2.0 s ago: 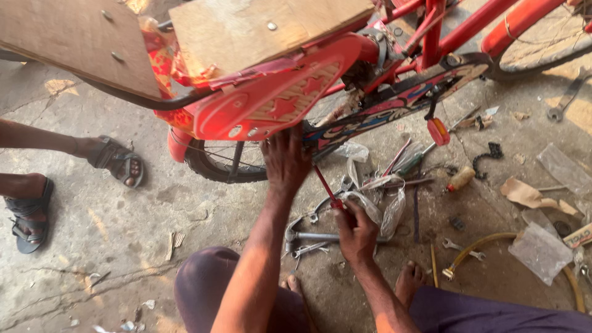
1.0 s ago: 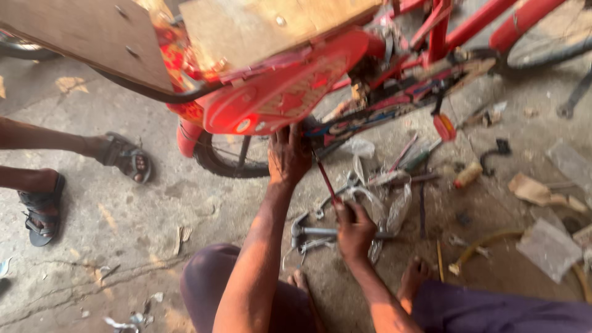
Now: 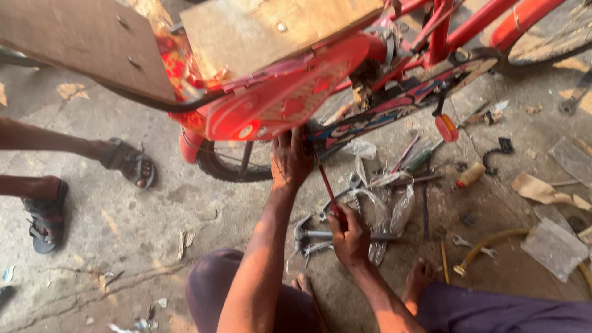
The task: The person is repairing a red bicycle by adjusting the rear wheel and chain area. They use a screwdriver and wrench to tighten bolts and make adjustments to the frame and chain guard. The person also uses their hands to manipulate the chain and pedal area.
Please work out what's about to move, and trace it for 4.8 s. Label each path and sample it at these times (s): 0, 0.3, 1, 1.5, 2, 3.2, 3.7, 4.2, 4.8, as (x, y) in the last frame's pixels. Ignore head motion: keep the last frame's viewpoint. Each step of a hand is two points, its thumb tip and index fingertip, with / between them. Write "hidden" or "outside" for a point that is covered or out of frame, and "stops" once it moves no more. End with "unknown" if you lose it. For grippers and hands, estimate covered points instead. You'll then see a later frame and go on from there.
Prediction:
red-handled screwdriver: (332, 198) (334, 194) (335, 199) (335, 198) (332, 198) (329, 196) (329, 214) (314, 221) (310, 223)
left hand: (307, 144)/(299, 116) (306, 142)/(298, 114) (307, 146)/(298, 114) (306, 143)/(298, 113) (305, 142)/(299, 111) (305, 147)/(287, 118) (267, 149)/(264, 158) (277, 145)/(277, 148) (276, 145)/(275, 146)
right hand: (335, 213)/(342, 203) (338, 210)/(345, 201) (347, 206)/(339, 203) (348, 209)/(338, 206) (332, 216)/(334, 209) (344, 202)/(332, 199) (334, 222)/(337, 213) (324, 223)/(325, 218) (303, 197)/(301, 194)

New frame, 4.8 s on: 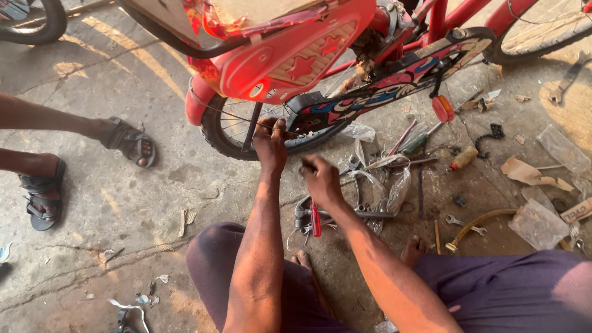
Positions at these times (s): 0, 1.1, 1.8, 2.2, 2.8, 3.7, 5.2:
small red bicycle: (371, 63) (371, 63) (371, 63) (371, 63) (371, 63) (366, 58) (361, 72)
left hand: (280, 120)/(279, 121) (261, 128)/(249, 117) (301, 122)/(293, 115) (306, 120)/(295, 113) (297, 110)/(290, 101) (293, 103)/(297, 97) (307, 121)/(289, 92)
right hand: (306, 171)/(304, 168) (306, 127)/(306, 131) (307, 135)/(303, 130) (306, 136)/(307, 132) (311, 136)/(313, 127) (308, 125)/(314, 87) (332, 204)/(325, 193)

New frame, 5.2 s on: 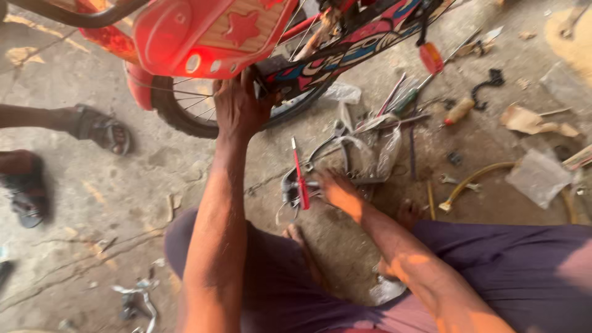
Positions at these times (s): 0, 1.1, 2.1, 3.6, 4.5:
metal-handled hammer: (319, 186) (347, 140) (323, 117) (363, 154) (363, 154)
small red bicycle: (339, 17) (335, 1) outside (337, 8) (337, 8)
left hand: (279, 84)/(252, 49) (268, 74)/(257, 47) (272, 72)/(267, 53) (252, 81)/(255, 56) (261, 76)/(260, 62)
right hand: (321, 175)/(313, 163) (355, 140)/(350, 127) (326, 125)/(342, 111) (296, 129)/(299, 120) (283, 98)/(289, 98)

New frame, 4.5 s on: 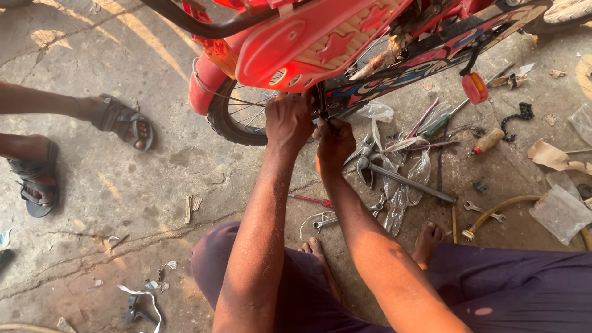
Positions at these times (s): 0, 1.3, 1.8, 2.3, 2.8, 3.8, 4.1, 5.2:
long silver ring wrench: (334, 220) (334, 220) (334, 220) (334, 220) (334, 220) (359, 211) (357, 211) (372, 99)
left hand: (305, 98)/(306, 85) (308, 103)/(311, 84) (303, 102)/(309, 78) (319, 108)/(312, 88) (331, 110)/(325, 117) (330, 115)/(333, 124) (324, 116)/(316, 127) (313, 121)/(307, 104)
right hand: (320, 120)/(327, 121) (344, 109)/(329, 106) (339, 113)/(326, 111) (367, 148)/(375, 145) (371, 186)/(372, 176) (365, 193)/(366, 185) (363, 186)/(360, 187) (372, 88)/(375, 78)

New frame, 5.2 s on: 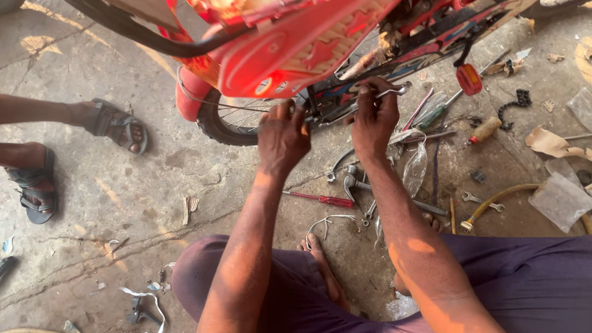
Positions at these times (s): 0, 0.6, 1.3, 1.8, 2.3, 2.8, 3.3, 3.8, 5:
long silver ring wrench: (359, 107) (347, 95) (355, 121) (359, 95) (274, 141) (308, 139) (283, 152) (285, 152) (352, 97)
small red bicycle: (393, 42) (387, 34) (387, 33) (378, 22) (381, 20) (388, 29) (387, 37) (386, 35) (401, 20)
left hand: (307, 124)/(300, 107) (287, 103)/(281, 94) (272, 118)/(276, 114) (251, 100)/(255, 99) (258, 102)/(252, 87) (267, 105)/(258, 91) (269, 107)/(260, 99) (270, 104)/(267, 90) (261, 105)/(262, 100)
right hand: (365, 89)/(367, 79) (346, 88)/(346, 94) (358, 121)/(358, 117) (330, 121)/(330, 112) (271, 160)/(268, 152) (300, 155)/(297, 148) (285, 164)/(285, 161) (291, 166)/(286, 155) (343, 127)/(343, 122)

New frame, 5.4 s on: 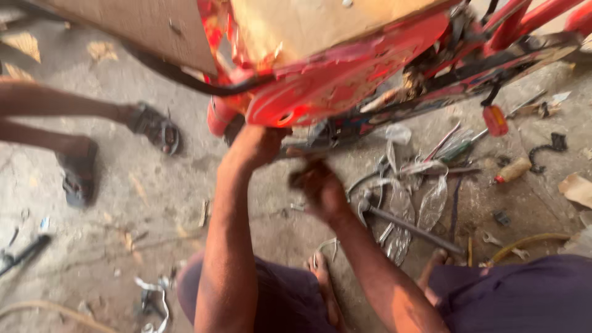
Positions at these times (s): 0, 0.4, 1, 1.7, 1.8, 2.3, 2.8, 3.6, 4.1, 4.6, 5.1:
long silver ring wrench: (306, 151) (340, 157) (289, 159) (314, 152) (312, 155) (302, 148) (306, 157) (309, 158) (332, 148) (384, 142) (381, 131)
small red bicycle: (418, 77) (421, 76) (408, 77) (425, 81) (422, 82) (416, 86) (416, 87) (420, 89) (420, 82) stops
left hand: (288, 126)/(291, 108) (300, 136)/(297, 133) (280, 126)/(291, 131) (306, 122)/(310, 106) (305, 130)/(306, 123) (263, 111)/(227, 84) (252, 106)/(213, 79) (214, 128)/(214, 129) (302, 154)/(302, 151) (321, 146)/(319, 140) (333, 144)/(317, 136)
right hand: (314, 175)/(315, 167) (327, 168)/(322, 166) (308, 170)/(295, 156) (339, 139)/(322, 149) (336, 145)/(320, 158) (325, 139)/(318, 145) (288, 191)/(282, 185) (309, 167)/(318, 148) (340, 145)/(339, 145) (410, 130)/(395, 130) (414, 115)/(428, 114)

